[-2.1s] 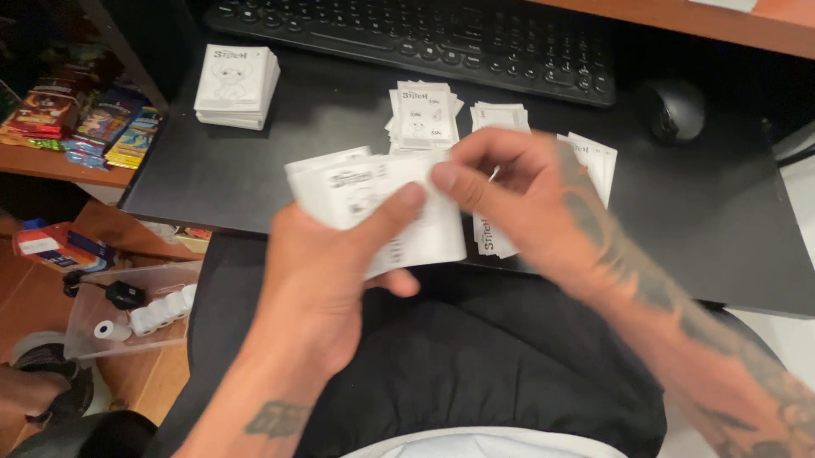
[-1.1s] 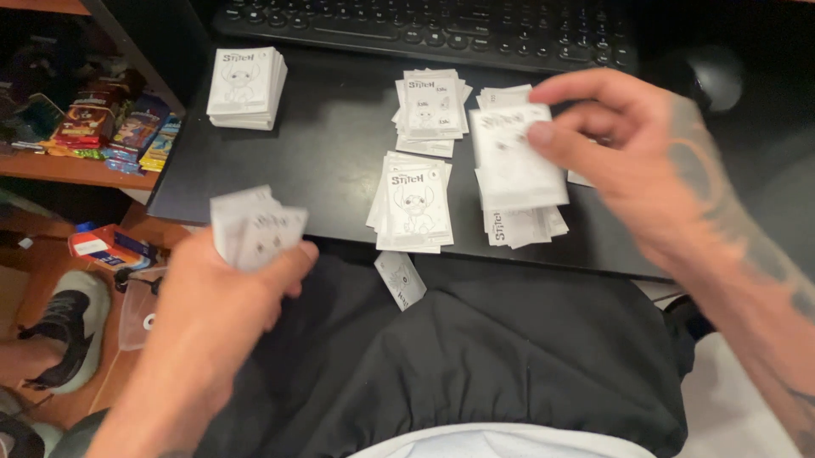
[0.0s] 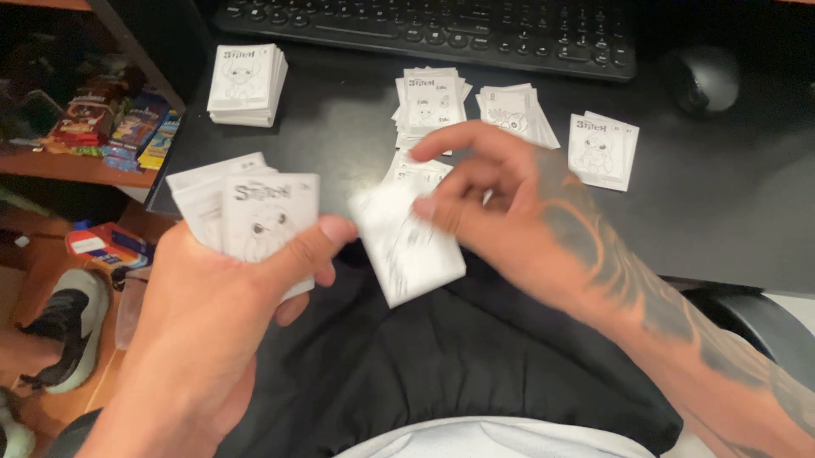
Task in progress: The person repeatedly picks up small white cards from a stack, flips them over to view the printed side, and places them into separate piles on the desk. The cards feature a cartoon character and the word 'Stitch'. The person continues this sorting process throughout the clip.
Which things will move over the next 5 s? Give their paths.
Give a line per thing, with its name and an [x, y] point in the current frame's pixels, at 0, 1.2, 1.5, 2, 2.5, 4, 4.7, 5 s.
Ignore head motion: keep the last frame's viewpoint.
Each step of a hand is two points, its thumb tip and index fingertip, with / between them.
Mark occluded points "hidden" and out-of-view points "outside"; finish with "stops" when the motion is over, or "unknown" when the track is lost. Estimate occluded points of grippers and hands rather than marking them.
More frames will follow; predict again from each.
stack of white Stitch cards: [248, 223] [363, 239] [363, 249] [363, 251] [327, 217] [358, 214] [351, 221] [357, 178]
white Stitch card: [407, 242] [432, 179] [432, 179] [432, 179] hidden hidden hidden hidden
white Stitch card: [271, 229] [385, 225] [389, 242] [390, 243] [394, 191] [525, 196] stops
white Stitch card: hidden hidden hidden hidden hidden [519, 102] [433, 99] hidden
white Stitch card: hidden hidden hidden hidden hidden [384, 211] [378, 225] [428, 147]
left hand: [338, 224]/[308, 208] [396, 224]/[420, 203] [387, 225]/[422, 217] [386, 221]/[411, 210] [382, 195]/[375, 167] [374, 177]/[414, 169] [375, 186]/[390, 174] [392, 148]/[406, 139]

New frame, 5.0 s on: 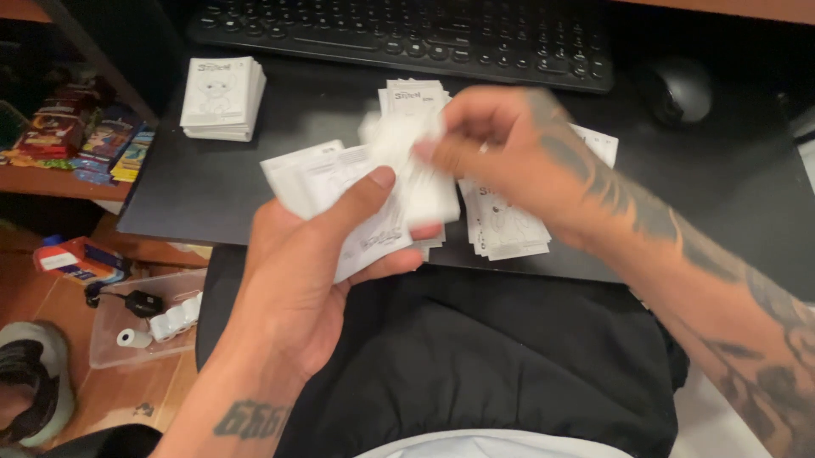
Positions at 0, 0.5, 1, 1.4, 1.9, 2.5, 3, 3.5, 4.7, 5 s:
stack of white Stitch cards: [341, 206] [341, 206] [356, 225] [288, 249] [368, 243] [291, 270] [363, 237] [396, 246] [318, 247] [302, 287]
white Stitch card: [414, 172] [420, 144] [426, 116] [426, 116] [426, 116] [426, 116] [426, 116] [426, 116] hidden hidden
white Stitch card: hidden [386, 197] [521, 166] [432, 193] hidden hidden hidden hidden hidden hidden
white Stitch card: hidden hidden [379, 225] [314, 248] [437, 231] [430, 201] hidden hidden [411, 209] hidden
white Stitch card: hidden hidden hidden hidden hidden [299, 270] [445, 182] [496, 122] stops
white Stitch card: hidden hidden hidden hidden hidden hidden hidden hidden [475, 167] [431, 191]
white Stitch card: hidden hidden hidden hidden hidden hidden hidden hidden [347, 238] [316, 297]
left hand: [377, 178]/[392, 164] [374, 178]/[377, 167] [375, 194]/[405, 184] [335, 229]/[336, 222] [438, 268]/[435, 238] [310, 251]/[352, 238] [408, 221]/[423, 206] [451, 264]/[480, 272] [365, 286]/[371, 223] [357, 282]/[366, 233]
right hand: [414, 146]/[435, 150] [396, 109]/[415, 140] [535, 146]/[548, 132] [440, 181]/[448, 149] [460, 224]/[444, 167] [438, 188]/[440, 158] [458, 164]/[473, 167] [398, 201]/[390, 205] [496, 158]/[524, 141] [448, 180]/[464, 136]

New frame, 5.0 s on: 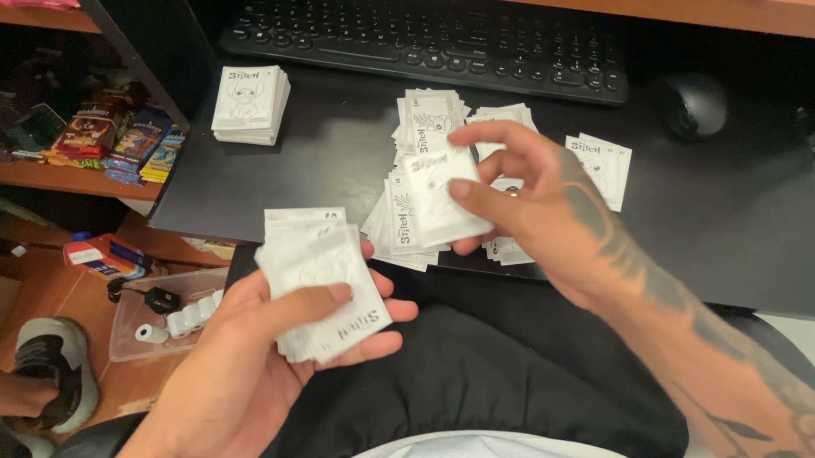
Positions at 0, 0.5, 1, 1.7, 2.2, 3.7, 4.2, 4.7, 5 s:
stack of white Stitch cards: [321, 282] [398, 259] [449, 220] [428, 214] [394, 221] [316, 195] [319, 191] [369, 188] [388, 214]
white Stitch card: [334, 293] [431, 268] [543, 261] hidden hidden hidden hidden hidden hidden
white Stitch card: hidden hidden hidden [493, 246] [552, 135] hidden hidden hidden hidden
white Stitch card: hidden hidden hidden hidden [415, 230] [423, 153] hidden hidden hidden
white Stitch card: hidden hidden hidden hidden hidden [330, 204] [404, 174] hidden hidden
white Stitch card: hidden hidden hidden hidden hidden hidden hidden [437, 192] [528, 222]
left hand: [374, 279]/[382, 234] [443, 264]/[445, 234] [514, 217]/[514, 214] [500, 215]/[487, 200] [413, 199]/[428, 184] [328, 179]/[361, 177] [366, 183]/[371, 161] [421, 181]/[416, 159] [412, 197]/[417, 186]
right hand: [463, 184]/[479, 142] [459, 202]/[470, 219] [529, 240]/[540, 202] [521, 209]/[499, 166] [573, 119]/[587, 112] [427, 131]/[411, 104] [427, 148]/[440, 141] [457, 166]/[479, 177] [525, 202]/[531, 173]

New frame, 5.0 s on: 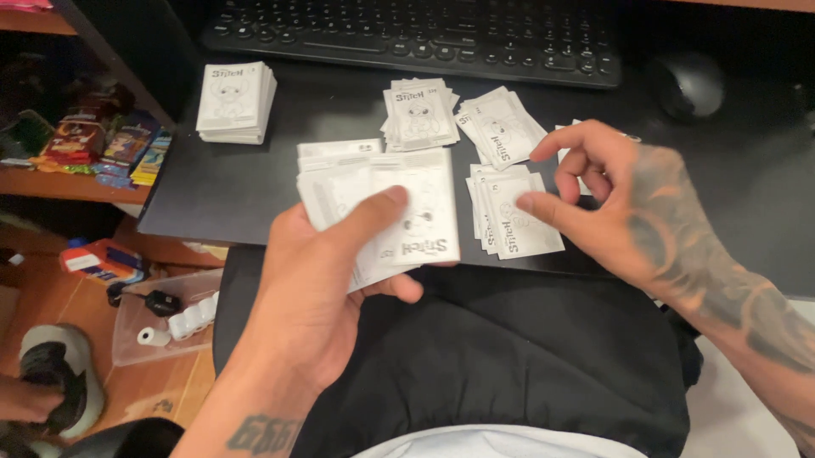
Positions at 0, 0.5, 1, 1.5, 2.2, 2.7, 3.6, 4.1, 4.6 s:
stack of white Stitch cards: [379, 212] [355, 177] [346, 213] [351, 199] [343, 209] [273, 211] [301, 247] [273, 257] [300, 274]
white Stitch card: [414, 207] [462, 215] [434, 101] [411, 118] [411, 118] [411, 118] hidden hidden hidden
white Stitch card: hidden hidden [367, 215] [421, 205] [470, 78] [457, 93] [404, 123] [404, 123] hidden
white Stitch card: hidden hidden hidden hidden [414, 66] [346, 144] [479, 140] [394, 218] hidden
left hand: [403, 194]/[409, 182] [437, 183]/[420, 172] [363, 187]/[388, 179] [409, 187]/[405, 165] [372, 190]/[397, 171] [304, 188]/[328, 175] [325, 214]/[366, 216] [310, 238]/[352, 225] [363, 248]/[388, 267]
right hand: [521, 194]/[525, 164] [484, 212]/[506, 209] [443, 103]/[451, 65] [418, 163]/[446, 176] [480, 90]/[487, 46] [468, 98]/[463, 37] [470, 124]/[485, 101] [394, 195]/[400, 175] [421, 103]/[418, 118]

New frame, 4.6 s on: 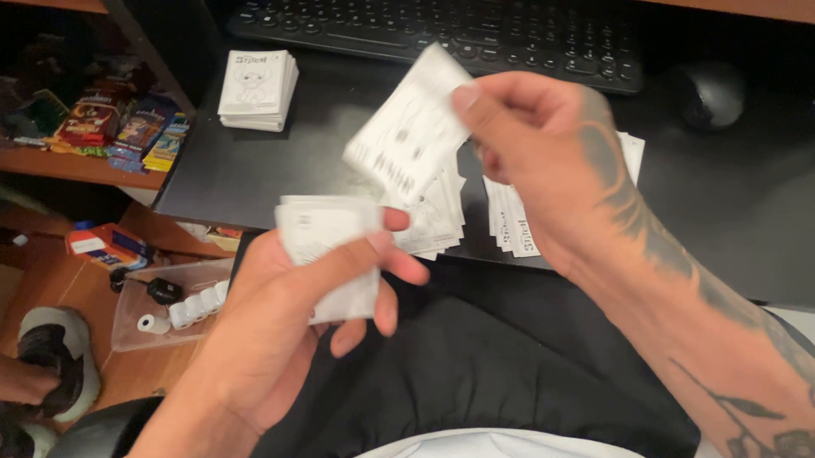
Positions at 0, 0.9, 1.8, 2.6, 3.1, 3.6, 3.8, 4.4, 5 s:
stack of white Stitch cards: [329, 257] [359, 200] [240, 191] [275, 184] [544, 173] [320, 209] [289, 228] [359, 218] [319, 244]
white Stitch card: [410, 125] [468, 106] hidden hidden hidden hidden hidden hidden hidden
white Stitch card: hidden [450, 212] hidden [427, 110] stops
white Stitch card: hidden hidden [365, 180] [502, 216] [720, 114] [462, 181] [412, 199] [429, 180] hidden
white Stitch card: hidden hidden [309, 126] [371, 191] [559, 219] hidden hidden hidden hidden
white Stitch card: hidden hidden hidden hidden hidden hidden [298, 227] [533, 196] hidden
white Stitch card: hidden hidden hidden hidden hidden hidden hidden [375, 223] [431, 194]
left hand: [394, 234]/[415, 256] [428, 170]/[418, 162] [317, 146]/[294, 150] [354, 165]/[328, 152] [515, 197]/[520, 176] [339, 177]/[377, 171] [301, 187]/[350, 186] [390, 189]/[411, 180] [343, 216]/[353, 203]
right hand: [456, 95]/[451, 111] [488, 195]/[489, 199] [404, 113]/[422, 132] [511, 184]/[511, 159] [749, 94]/[748, 65] [481, 160]/[473, 133] [421, 188]/[420, 156] [540, 181]/[548, 139] [436, 179]/[439, 150]

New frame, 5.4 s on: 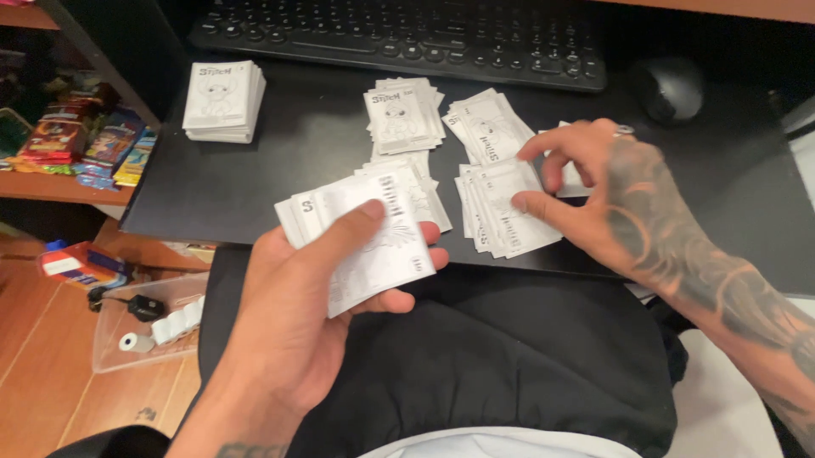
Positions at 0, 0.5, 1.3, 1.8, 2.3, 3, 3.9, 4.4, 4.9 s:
stack of white Stitch cards: [357, 238] [373, 227] [303, 179] [332, 201] [440, 198] [417, 198] [285, 277] [392, 203] [394, 210]
white Stitch card: [376, 235] [452, 208] hidden hidden hidden hidden hidden hidden hidden
white Stitch card: hidden hidden [401, 206] [390, 116] [423, 115] hidden hidden hidden hidden
white Stitch card: hidden hidden [316, 165] [347, 186] [596, 148] hidden [581, 169] hidden hidden
white Stitch card: hidden hidden hidden hidden [447, 190] [499, 130] hidden hidden hidden
white Stitch card: hidden hidden hidden hidden hidden [436, 202] [408, 193] hidden hidden
white Stitch card: hidden hidden hidden hidden hidden hidden [312, 266] [480, 124] hidden
white Stitch card: hidden hidden hidden hidden hidden hidden hidden [403, 206] [488, 165]
left hand: [381, 204]/[408, 195] [416, 202]/[436, 177] [378, 179]/[360, 174] [345, 177]/[370, 162] [461, 179]/[487, 171] [442, 179]/[458, 162] [317, 250]/[329, 225] [410, 181]/[438, 173] [429, 188]/[449, 174]
right hand: [513, 200]/[521, 165] [441, 177]/[462, 200] [418, 170]/[428, 120] [403, 114]/[390, 79] [600, 130]/[615, 104] [502, 108]/[503, 85] [410, 183]/[414, 141] [493, 114]/[501, 86] [483, 160]/[482, 149]

